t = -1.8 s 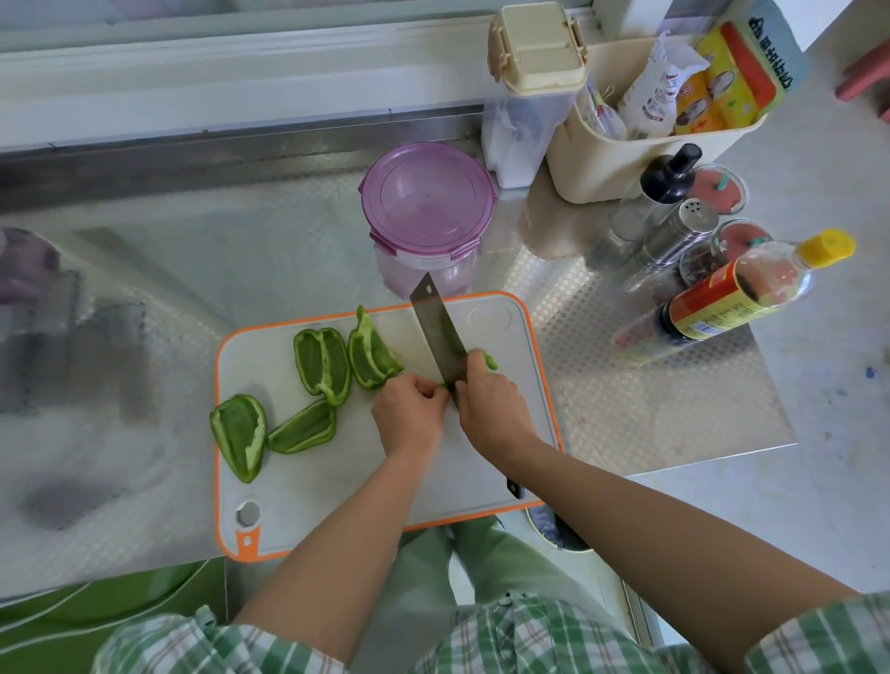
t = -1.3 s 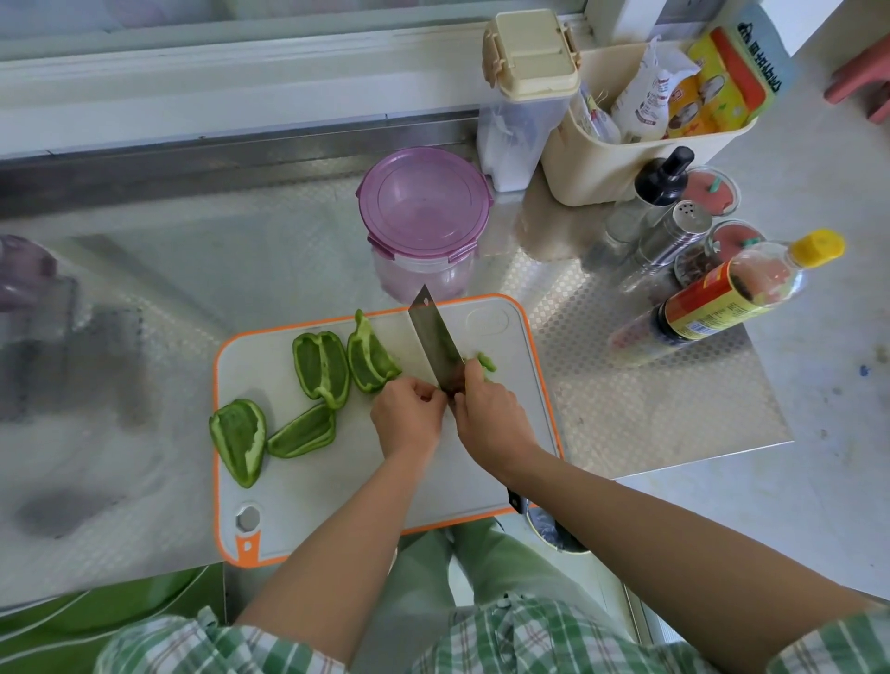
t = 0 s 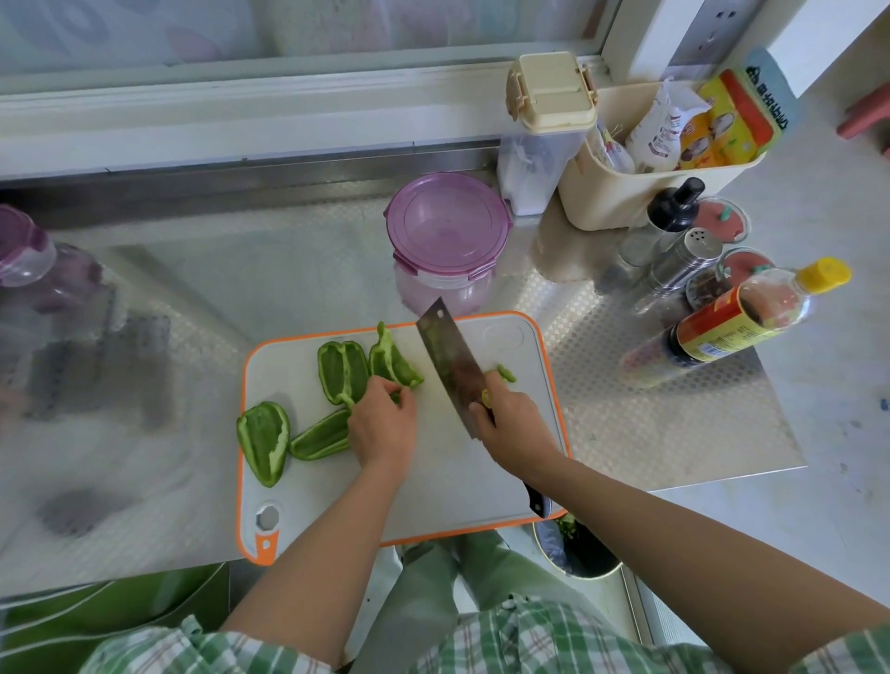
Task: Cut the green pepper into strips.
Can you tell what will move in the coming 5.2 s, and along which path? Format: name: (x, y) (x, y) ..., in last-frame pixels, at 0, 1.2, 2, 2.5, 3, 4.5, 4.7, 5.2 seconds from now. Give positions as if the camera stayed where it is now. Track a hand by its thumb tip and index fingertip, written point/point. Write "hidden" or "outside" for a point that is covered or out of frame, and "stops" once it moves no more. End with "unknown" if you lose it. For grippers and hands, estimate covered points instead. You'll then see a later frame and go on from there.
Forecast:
kitchen knife with black handle: (466, 386) (465, 387) (458, 394) (449, 392) (456, 386) (445, 388) (443, 392) (433, 393)
green pepper piece with pointed tip: (392, 363) (428, 404) (433, 409) (434, 407) (425, 411) stops
left hand: (405, 386)/(400, 392) (422, 422)/(408, 385) (423, 406)/(412, 407) (424, 405)/(418, 408) (415, 409)/(409, 414) (418, 406)/(409, 408) (418, 407)/(410, 403) (417, 412)/(409, 417)
right hand: (478, 400)/(484, 389) (476, 406)/(482, 398) (472, 410)/(475, 399) (482, 416)/(467, 399) (471, 404)/(470, 392) (459, 401)/(463, 398) (457, 408)/(459, 403) (464, 414)/(455, 405)

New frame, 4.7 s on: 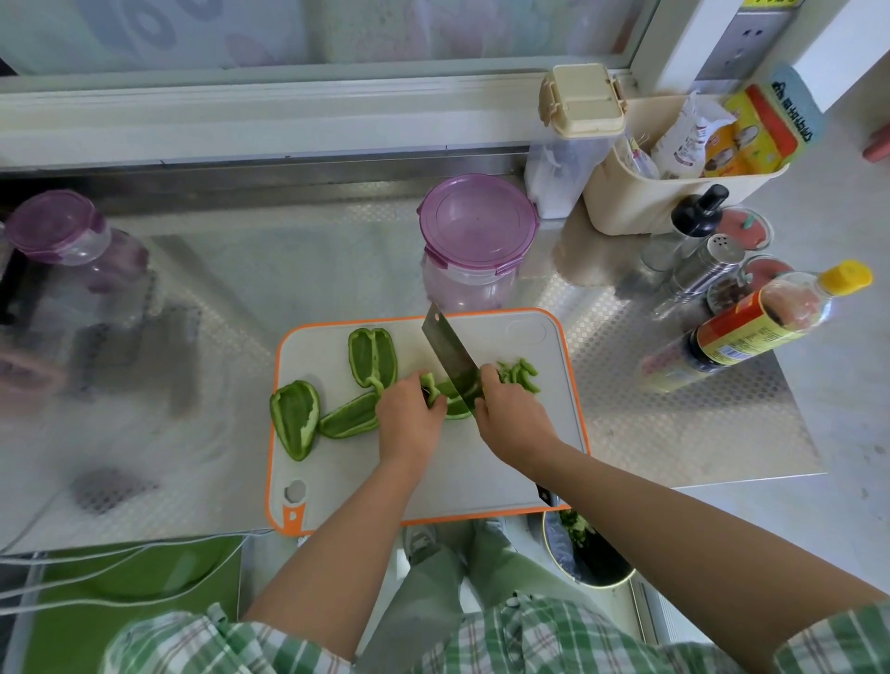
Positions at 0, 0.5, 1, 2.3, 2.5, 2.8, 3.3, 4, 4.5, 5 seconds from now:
kitchen knife with black handle: (467, 379) (458, 380) (491, 374) (466, 379) (479, 375) (471, 380) (462, 376) (460, 372) (473, 376) (462, 371)
right hand: (481, 396)/(483, 391) (487, 402)/(478, 393) (500, 388)/(504, 377) (486, 397)/(482, 377) (490, 389)/(493, 380) (484, 397)/(487, 385) (486, 401)/(481, 381) (482, 394)/(477, 382) (486, 395)/(491, 388) (484, 393)/(478, 380)

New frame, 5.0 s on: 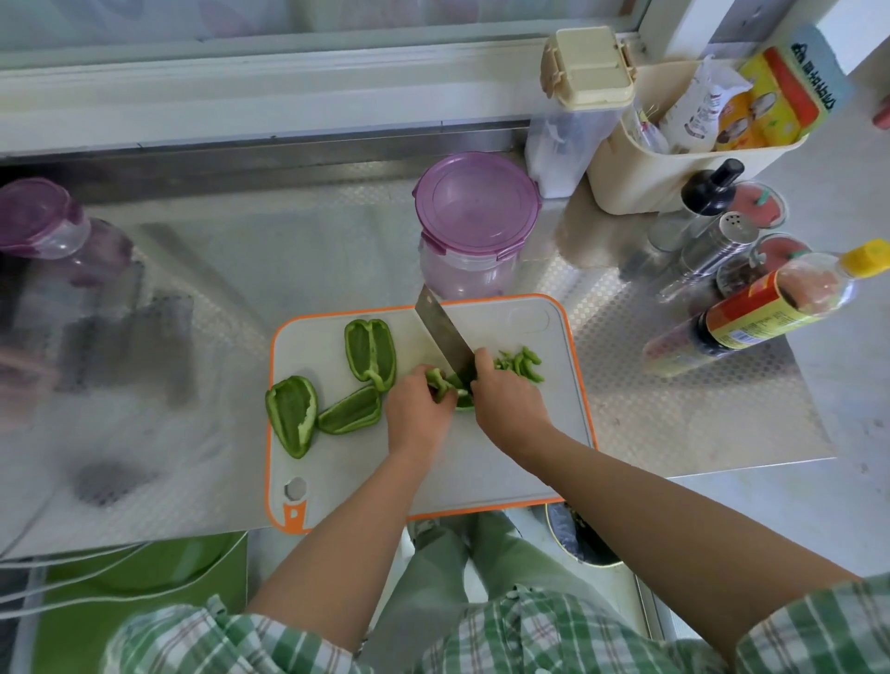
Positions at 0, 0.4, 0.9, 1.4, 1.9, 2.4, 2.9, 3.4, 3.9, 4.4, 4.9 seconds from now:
kitchen knife with black handle: (463, 363) (476, 363) (462, 364) (492, 356) (479, 358) (484, 355) (472, 356) (478, 358) stops
right hand: (486, 385)/(480, 371) (490, 383)/(496, 378) (488, 391)/(481, 374) (504, 376)/(510, 369) (503, 388)/(499, 375) (497, 377)/(503, 373) (494, 385)/(493, 377) (495, 374)/(496, 364) (496, 377)/(502, 373) (494, 382)/(492, 368) (492, 375)/(496, 369)

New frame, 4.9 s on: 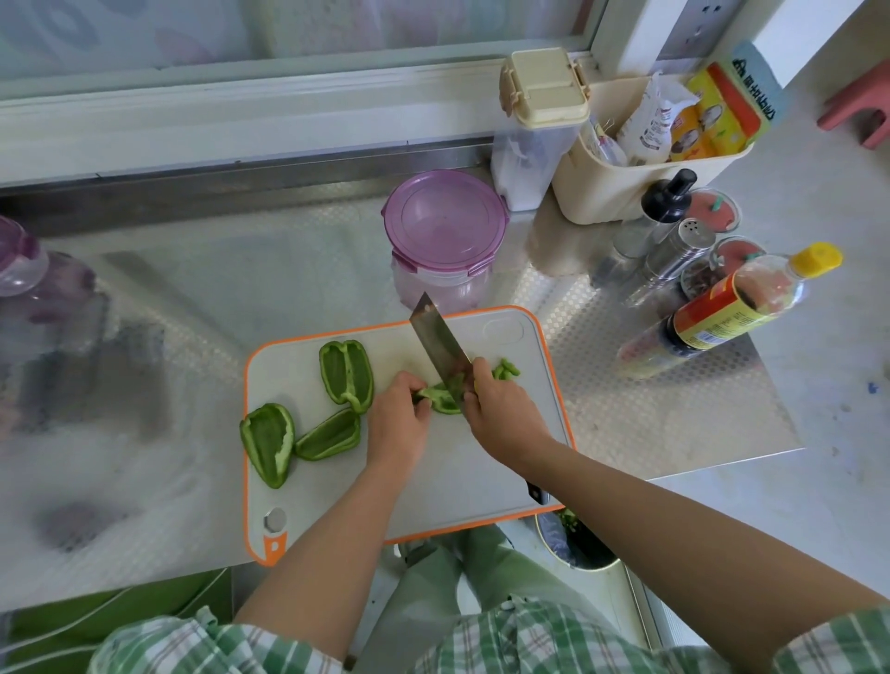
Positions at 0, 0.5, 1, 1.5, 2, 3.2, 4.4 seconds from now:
kitchen knife with black handle: (456, 372) (451, 372) (451, 374) (454, 367) (443, 371) (436, 373) (433, 371)
right hand: (470, 390)/(473, 383) (470, 392)/(469, 374) (468, 391)/(468, 373) (466, 386)/(470, 370) (467, 396)/(464, 386) (463, 397)/(457, 388) (465, 396)/(454, 383)

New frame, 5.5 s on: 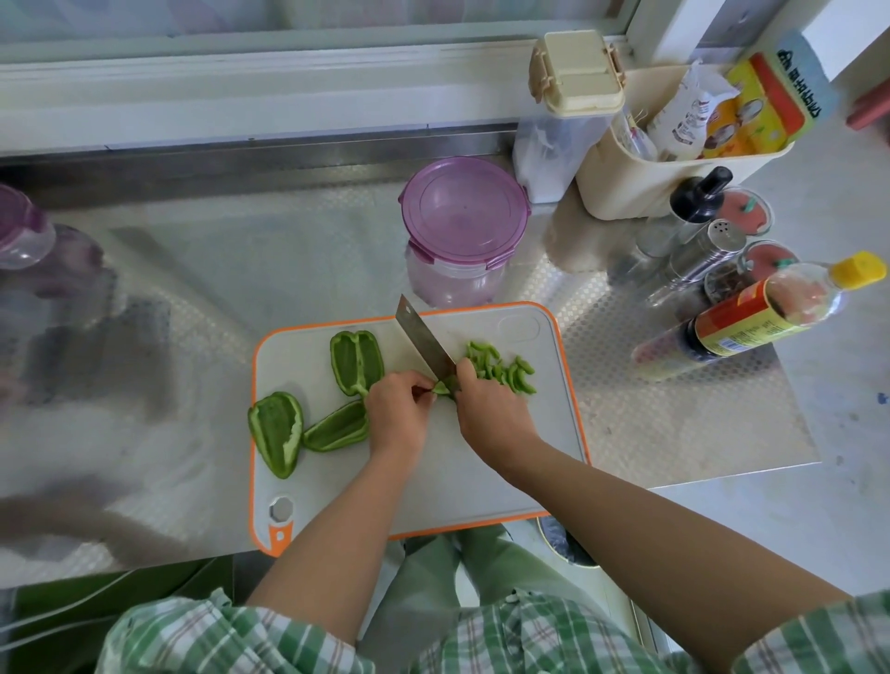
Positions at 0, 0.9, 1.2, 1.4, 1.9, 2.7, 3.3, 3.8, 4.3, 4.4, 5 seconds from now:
left hand: (431, 394)/(435, 385) (429, 394)/(434, 390) (427, 393)/(433, 391) (427, 393)/(433, 392) (427, 396)/(433, 395) (426, 397)/(432, 397) (423, 397)/(433, 397) (425, 399)/(433, 401) (422, 400)/(431, 403) (421, 402)/(428, 408) (421, 397)/(429, 401)
right hand: (474, 393)/(463, 373) (466, 393)/(462, 380) (469, 387)/(472, 372) (466, 391)/(470, 381) (461, 390)/(462, 374) (458, 395)/(464, 385) (457, 390)/(463, 382) (455, 398)/(458, 392) (455, 393)/(460, 377) (454, 394)/(459, 383) (452, 396)/(456, 390)

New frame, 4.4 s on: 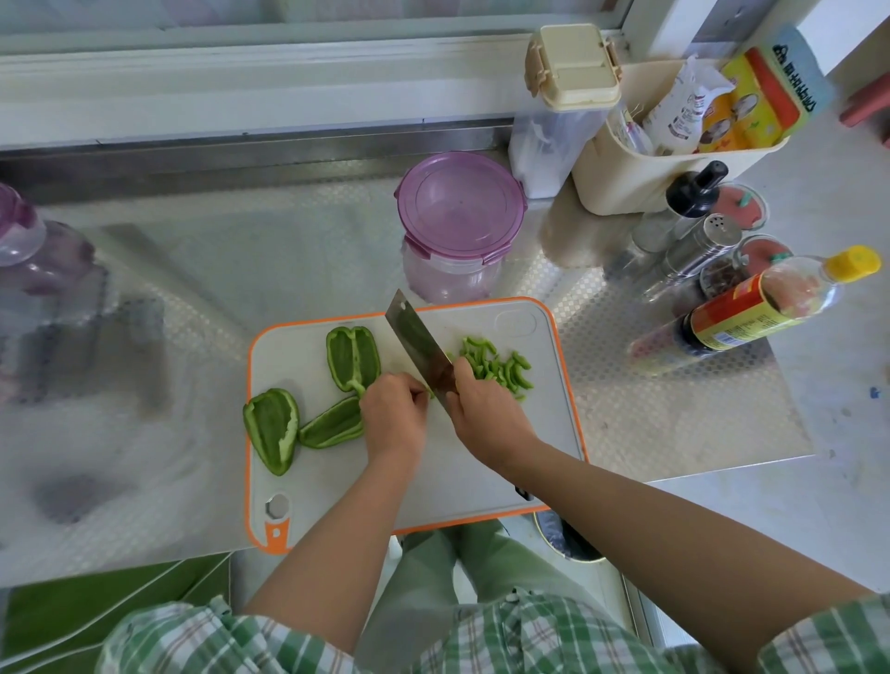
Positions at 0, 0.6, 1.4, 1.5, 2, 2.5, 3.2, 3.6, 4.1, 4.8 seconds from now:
kitchen knife with black handle: (435, 368) (430, 365) (462, 368) (461, 364) (451, 356) (452, 361) (441, 360) (437, 350) (436, 349) (445, 358)
green pepper piece with pale middle rib: (353, 357) (353, 357) (354, 356) (355, 353) (407, 363) (404, 364) (411, 372) (417, 365) (410, 367) (419, 383)
left hand: (417, 397)/(425, 404) (417, 392)/(425, 396) (388, 374)/(336, 359) (381, 378)/(346, 357) (397, 387)/(392, 347) (390, 375)/(368, 341) (407, 394)/(384, 349) (429, 381)/(402, 340) (400, 383)/(381, 348) (414, 388)/(406, 360)
right hand: (451, 389)/(456, 378) (449, 391)/(452, 385) (473, 382)/(479, 373) (473, 379)/(479, 371) (467, 374)/(471, 368) (469, 380)/(474, 374) (455, 381)/(458, 371) (466, 385)/(460, 371) (453, 374)/(457, 358) (460, 377)/(462, 366)

